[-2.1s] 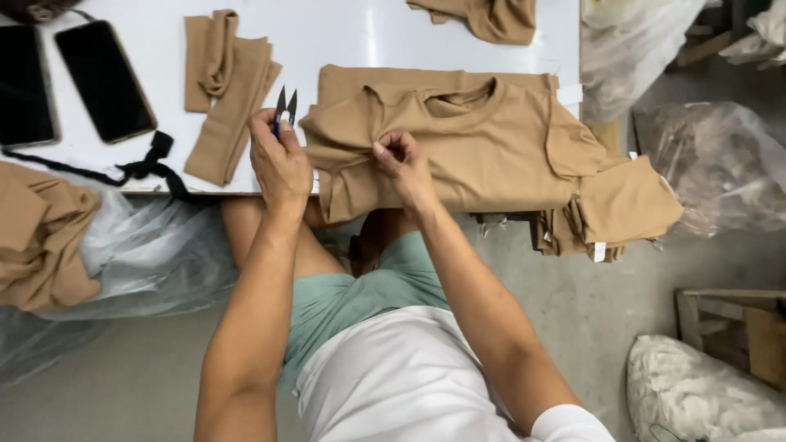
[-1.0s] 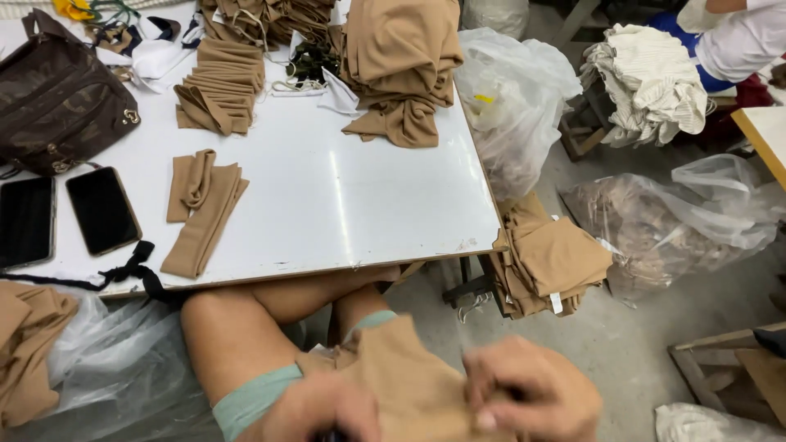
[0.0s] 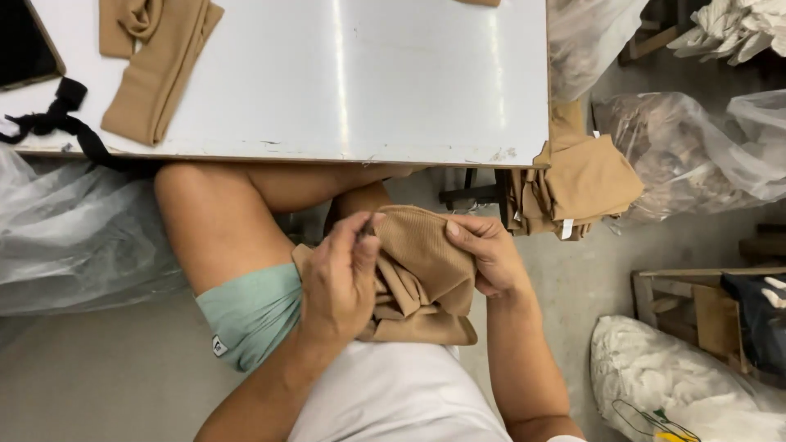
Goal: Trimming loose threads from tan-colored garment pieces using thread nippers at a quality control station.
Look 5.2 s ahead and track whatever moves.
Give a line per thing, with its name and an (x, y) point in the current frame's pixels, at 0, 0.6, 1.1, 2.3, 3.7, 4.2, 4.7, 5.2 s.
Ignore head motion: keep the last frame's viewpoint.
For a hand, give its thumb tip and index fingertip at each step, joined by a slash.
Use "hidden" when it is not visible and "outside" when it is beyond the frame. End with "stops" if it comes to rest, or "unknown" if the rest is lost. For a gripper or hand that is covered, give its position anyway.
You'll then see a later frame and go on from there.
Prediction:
tan T-shirt: (415, 276) (382, 256) (371, 253) (364, 251) (409, 281) (365, 248) (364, 250) (358, 251)
thread nippers with blue handle: (367, 231) (425, 253) (425, 244) (412, 240) (375, 228) (413, 241) stops
left hand: (370, 238)/(372, 214) (432, 266)/(423, 226) (432, 260)/(420, 223) (423, 252)/(408, 215) (387, 228)/(381, 189) (416, 252)/(411, 222) stops
right hand: (444, 224)/(431, 215) (442, 232)/(422, 219) (444, 232)/(424, 220) (434, 239)/(419, 234) (422, 245)/(414, 231) (427, 246)/(414, 231) (428, 247)/(416, 231) (429, 251)/(420, 237)

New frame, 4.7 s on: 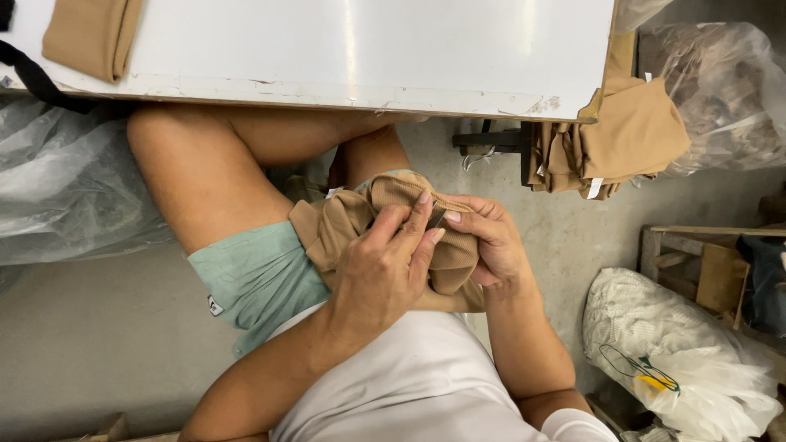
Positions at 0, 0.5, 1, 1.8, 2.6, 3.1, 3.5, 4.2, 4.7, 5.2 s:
tan T-shirt: (375, 221) (367, 221) (368, 219) (416, 253) (418, 267) (413, 257) (352, 207) (395, 224) (386, 229) (386, 203)
thread nippers with blue handle: (434, 220) (432, 213) (433, 213) hidden (401, 215) (392, 213) (366, 238) (339, 215) (303, 233) (329, 217)
left hand: (437, 233)/(431, 195) (435, 229)/(429, 192) (436, 225)/(428, 187) (392, 210)/(403, 171) (402, 215)/(414, 202) (425, 202)/(426, 209) (398, 219)/(388, 249) (377, 196)/(378, 231) (327, 203)/(338, 224) (369, 206)/(362, 213)
right hand: (447, 217)/(434, 197) (448, 220)/(437, 203) (443, 216)/(432, 198) (435, 217)/(425, 199) (415, 208)/(410, 183) (412, 195)/(403, 185) (386, 200)/(375, 197) (373, 226)/(377, 224) (395, 250)/(377, 201) (411, 229)/(408, 225)

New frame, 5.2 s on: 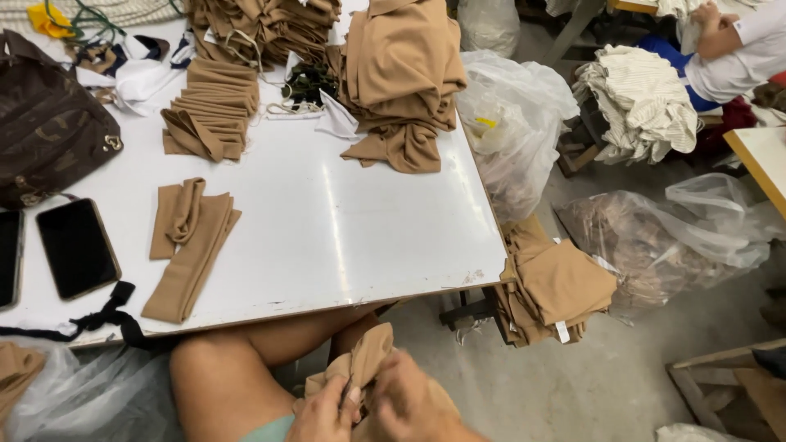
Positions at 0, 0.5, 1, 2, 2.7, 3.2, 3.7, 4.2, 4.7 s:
tan T-shirt: (366, 381) (380, 380) (384, 391) (390, 389) (404, 393) (393, 392) (379, 390) (317, 405) (317, 405)
thread nippers with blue handle: (321, 403) (339, 389) (317, 409) (311, 407) (346, 400) (340, 404) (324, 392) (356, 393) (354, 393)
left hand: (354, 388)/(351, 398) (361, 379)/(353, 398) (342, 395)/(340, 404) (315, 373)/(334, 385) (377, 374)/(394, 391) (357, 367)/(376, 375) (338, 357)/(360, 362) (372, 364)/(395, 373) (374, 364)/(395, 378)
right hand: (386, 396)/(382, 393) (375, 405)/(380, 419) (411, 400)/(426, 406) (418, 407)/(438, 412) (378, 416)/(363, 389) (391, 406)/(387, 397) (386, 403)/(393, 394) (385, 396)/(380, 388) (391, 397)/(385, 400)

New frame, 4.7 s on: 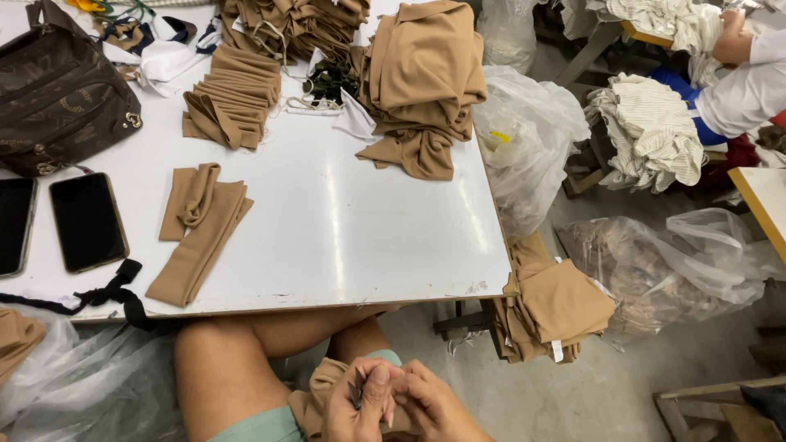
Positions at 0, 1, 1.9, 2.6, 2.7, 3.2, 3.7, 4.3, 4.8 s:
tan T-shirt: (319, 399) (378, 393) (391, 397) (381, 380) (373, 377) (407, 396) (399, 393) (360, 386) (389, 383)
thread nippers with blue handle: (357, 390) hidden (302, 411) (375, 416) (393, 420) (368, 430) (339, 404) (388, 414) (381, 411)
left hand: (380, 363)/(398, 379) (378, 408)/(363, 441) (336, 400)/(316, 419) (403, 417)/(401, 376) (416, 412)/(421, 402) (390, 428)/(380, 429) (364, 403)/(364, 374) (410, 400)/(401, 421) (417, 402)/(381, 417)
right hand: (393, 398)/(386, 400) (410, 424)/(424, 425) (463, 407)/(445, 396) (422, 406)/(428, 409) (421, 400)/(418, 404) (460, 400)/(473, 409) (438, 400)/(430, 397) (403, 416)/(403, 402) (424, 395)/(409, 380)

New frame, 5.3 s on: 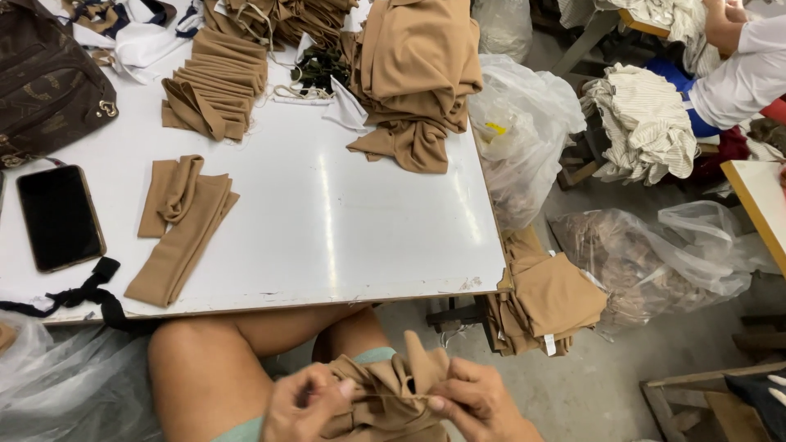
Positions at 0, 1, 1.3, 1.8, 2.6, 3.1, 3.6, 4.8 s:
tan T-shirt: (387, 399) (423, 391) (419, 386) (422, 389) (544, 398) (510, 375) (486, 359) (364, 398)
thread nippers with blue handle: (305, 395) hidden hidden (352, 382) (364, 330) (336, 346) hidden (305, 375)
left hand: (350, 385)/(312, 412) (258, 379)/(281, 371) (393, 415)/(396, 369) (372, 365)/(380, 352) (368, 338)/(363, 347) (343, 348)/(347, 352) (313, 335)/(291, 295) (312, 366)/(315, 350)
right hand: (430, 398)/(424, 402) (544, 365)/(539, 366) (465, 394)/(461, 398) (509, 394)/(503, 398) (779, 407)/(735, 415) unknown

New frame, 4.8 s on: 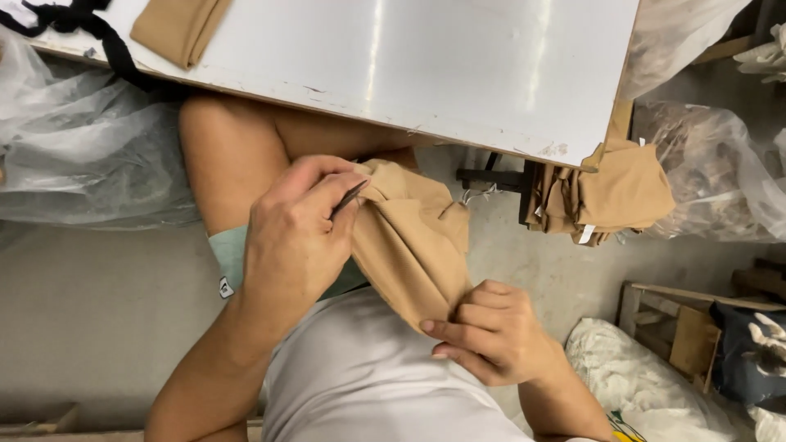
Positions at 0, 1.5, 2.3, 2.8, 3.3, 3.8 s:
tan T-shirt: (411, 243) (447, 266) (484, 270) (524, 273) (503, 293) (470, 288)
thread nippers with blue handle: (348, 199) hidden (476, 203) (503, 247) (455, 229) (303, 249)
left hand: (357, 191)/(364, 173) (645, 405)/(618, 406) (522, 227)/(518, 201) (539, 254)/(528, 248) (494, 241)/(479, 251) (324, 236)/(333, 190)
right hand: (432, 349)/(423, 325) (603, 383)/(619, 331) (558, 251)/(540, 231) (608, 263)/(579, 229) (558, 271)/(523, 264) (556, 327)/(533, 344)

